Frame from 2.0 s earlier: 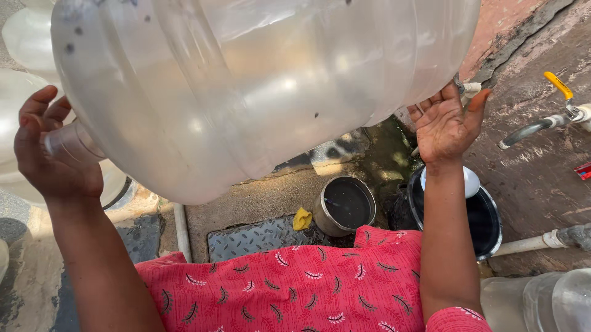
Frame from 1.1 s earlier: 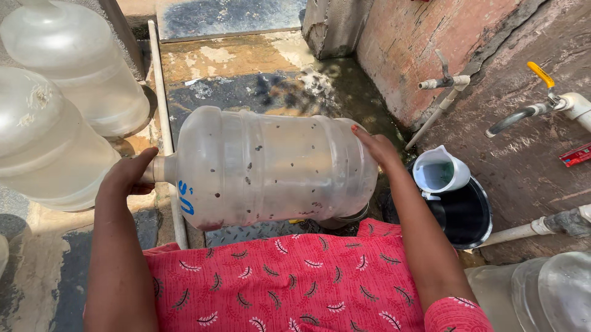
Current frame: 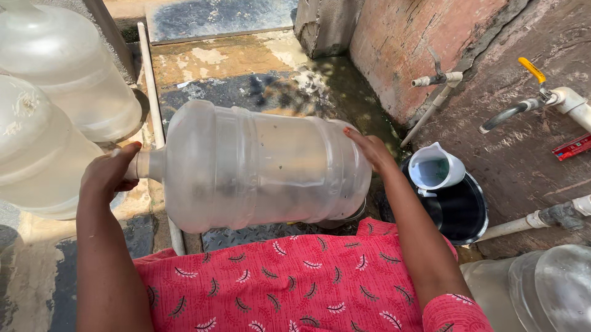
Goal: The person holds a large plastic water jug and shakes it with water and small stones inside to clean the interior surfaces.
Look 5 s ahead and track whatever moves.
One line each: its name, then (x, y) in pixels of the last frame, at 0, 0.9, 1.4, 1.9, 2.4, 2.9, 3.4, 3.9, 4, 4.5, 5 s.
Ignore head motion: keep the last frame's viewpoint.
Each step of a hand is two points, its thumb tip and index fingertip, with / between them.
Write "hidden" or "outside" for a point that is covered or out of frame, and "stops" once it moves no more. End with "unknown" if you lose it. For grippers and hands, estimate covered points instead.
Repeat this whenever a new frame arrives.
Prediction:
clear plastic water jug with blue US lettering: (263, 169) (261, 173) (276, 82) (262, 145) (245, 84) (259, 139) (253, 85) (262, 146) (268, 177) (255, 89) (268, 172)
left hand: (137, 142)/(133, 162) (124, 141)/(127, 165) (67, 129)/(66, 116) (112, 131)/(126, 144) (50, 137)/(46, 121) (106, 141)/(127, 155) (78, 142)/(71, 128) (116, 143)/(131, 159) (142, 151)/(149, 177) (57, 133)/(62, 137) (135, 152)/(145, 177)
right hand: (348, 133)/(347, 147) (349, 142)/(345, 141) (462, 95)/(428, 69) (366, 116)/(359, 121) (426, 101)/(403, 82) (379, 112)/(364, 111) (423, 99)/(394, 85) (367, 112)/(357, 124) (344, 133)/(362, 154) (446, 104)/(418, 78) (347, 130)/(352, 142)

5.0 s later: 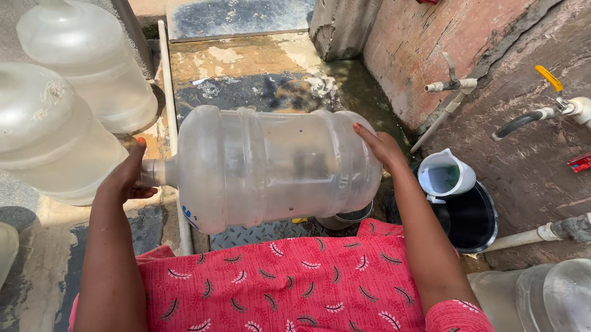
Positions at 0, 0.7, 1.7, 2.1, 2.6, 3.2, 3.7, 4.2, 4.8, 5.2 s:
clear plastic water jug with blue US lettering: (275, 167) (272, 94) (277, 96) (272, 177) (284, 94) (273, 177) (278, 95) (276, 177) (282, 99) (277, 169)
left hand: (145, 141)/(154, 167) (83, 119)/(93, 130) (101, 114)/(103, 120) (141, 138)/(146, 160) (84, 122)/(87, 120) (151, 140)/(153, 163) (88, 121)/(88, 122) (150, 142)/(156, 170) (82, 123)/(103, 125) (148, 140)/(153, 171)
right hand: (357, 128)/(361, 141) (431, 104)/(405, 86) (446, 106)/(423, 82) (357, 133)/(357, 148) (450, 105)/(427, 78) (353, 135)/(357, 152) (449, 101)/(415, 79) (359, 132)/(365, 149) (452, 120)/(435, 90) (366, 130)/(366, 143)

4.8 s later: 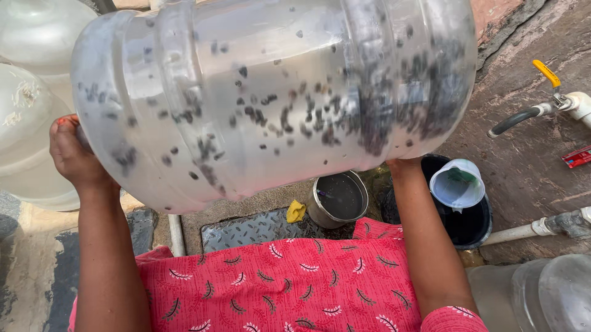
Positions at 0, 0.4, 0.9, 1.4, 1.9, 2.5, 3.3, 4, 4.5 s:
clear plastic water jug with blue US lettering: (272, 95) (269, 167) (255, 73) (260, 145) (282, 69) (271, 145) (279, 89) (258, 80) (264, 104)
left hand: (63, 126)/(86, 127) (134, 141)/(142, 173) (53, 124)/(63, 128) (97, 133)/(126, 156) (96, 130)/(78, 109) (133, 132)/(146, 149) (71, 116)/(79, 126) (78, 135)/(60, 119) (105, 123)/(118, 135)
right hand: (444, 112)/(426, 83) (359, 125)/(358, 138) (449, 100)/(418, 73) (384, 108)/(364, 112) (452, 103)/(424, 77) (375, 109)/(372, 112) (436, 99)/(411, 79) (424, 103)/(405, 93) (411, 103)/(397, 93)

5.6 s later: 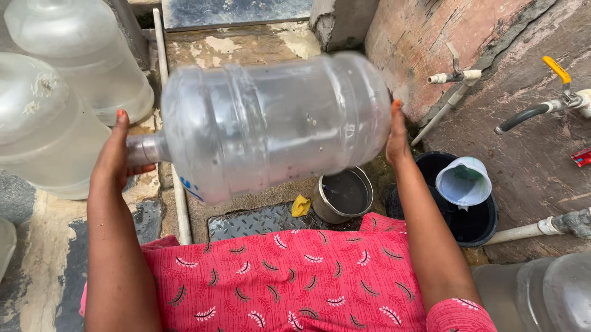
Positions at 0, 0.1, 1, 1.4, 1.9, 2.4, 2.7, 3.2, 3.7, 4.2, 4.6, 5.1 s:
clear plastic water jug with blue US lettering: (271, 125) (273, 162) (263, 106) (272, 146) (273, 96) (271, 167) (256, 70) (236, 93) (221, 161) (227, 127) (244, 74) (245, 131)
left hand: (120, 120)/(140, 136) (142, 131)/(154, 158) (93, 118)/(119, 132) (141, 124)/(140, 133) (88, 119)/(90, 121) (160, 136)/(156, 157) (86, 117)/(77, 104) (59, 121)/(48, 94) (238, 113)/(213, 95) (91, 114)/(103, 112) (121, 127)/(69, 87) (167, 106)/(137, 101)
right hand: (403, 107)/(390, 99) (369, 122)/(367, 131) (414, 105)/(389, 100) (365, 119)/(367, 128) (432, 96)/(402, 77) (351, 126)/(354, 135) (446, 98)/(423, 71) (392, 105)/(354, 110) (293, 157)/(301, 125) (209, 86)/(228, 62) (430, 50)/(445, 41) (366, 138)/(358, 149)

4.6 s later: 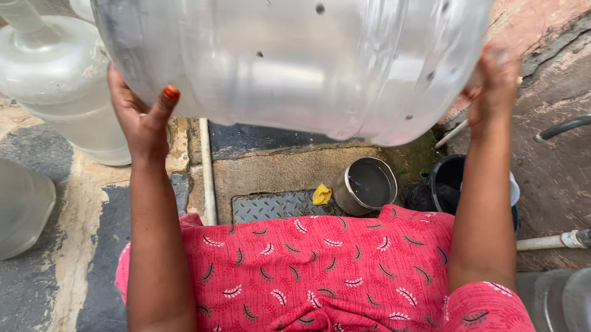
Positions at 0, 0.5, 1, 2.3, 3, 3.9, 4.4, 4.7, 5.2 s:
clear plastic water jug with blue US lettering: (291, 55) (274, 116) (293, 66) (276, 128) (275, 106) (282, 78) (287, 42) (294, 54) (285, 90)
left hand: (170, 93)/(120, 48) (209, 79)/(176, 71) (221, 77)/(172, 9) (211, 88)/(180, 93) (209, 80)/(184, 81) (210, 73)/(165, 39) (138, 84)/(137, 44) (210, 96)/(149, 24) (195, 78)/(180, 70)
right hand: (481, 54)/(495, 46) (391, 137)/(380, 147) (449, 102)/(421, 100) (396, 135)/(389, 136) (404, 122)/(384, 141) (422, 111)/(404, 117) (471, 92)/(448, 80) (481, 91)/(448, 85) (427, 103)/(410, 111)

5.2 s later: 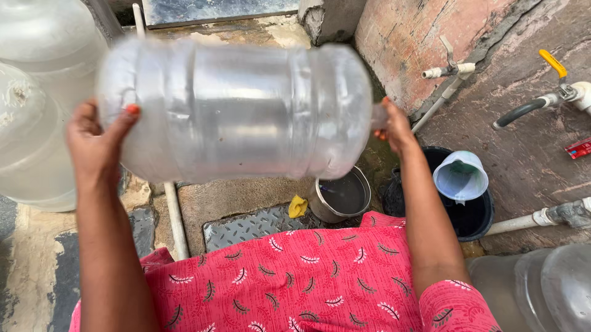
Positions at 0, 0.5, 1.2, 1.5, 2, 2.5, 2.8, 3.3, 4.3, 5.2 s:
clear plastic water jug with blue US lettering: (237, 111) (217, 76) (235, 82) (248, 119) (210, 60) (244, 127) (236, 117) (234, 86) (276, 89) (225, 85)
left hand: (131, 115)/(118, 106) (97, 128)/(61, 88) (64, 189)/(13, 88) (153, 108)/(139, 105) (3, 130)/(26, 84) (154, 115)/(135, 115) (125, 121)/(108, 104) (134, 129)/(100, 95) (189, 149)/(144, 91) (119, 129)/(93, 93)
right hand: (386, 102)/(371, 112) (414, 77)/(388, 83) (452, 92)/(425, 80) (386, 109)/(368, 122) (430, 79)/(410, 75) (375, 109)/(362, 127) (378, 105)/(366, 116) (398, 100)/(375, 104) (419, 100)/(392, 108) (427, 98)/(409, 87)

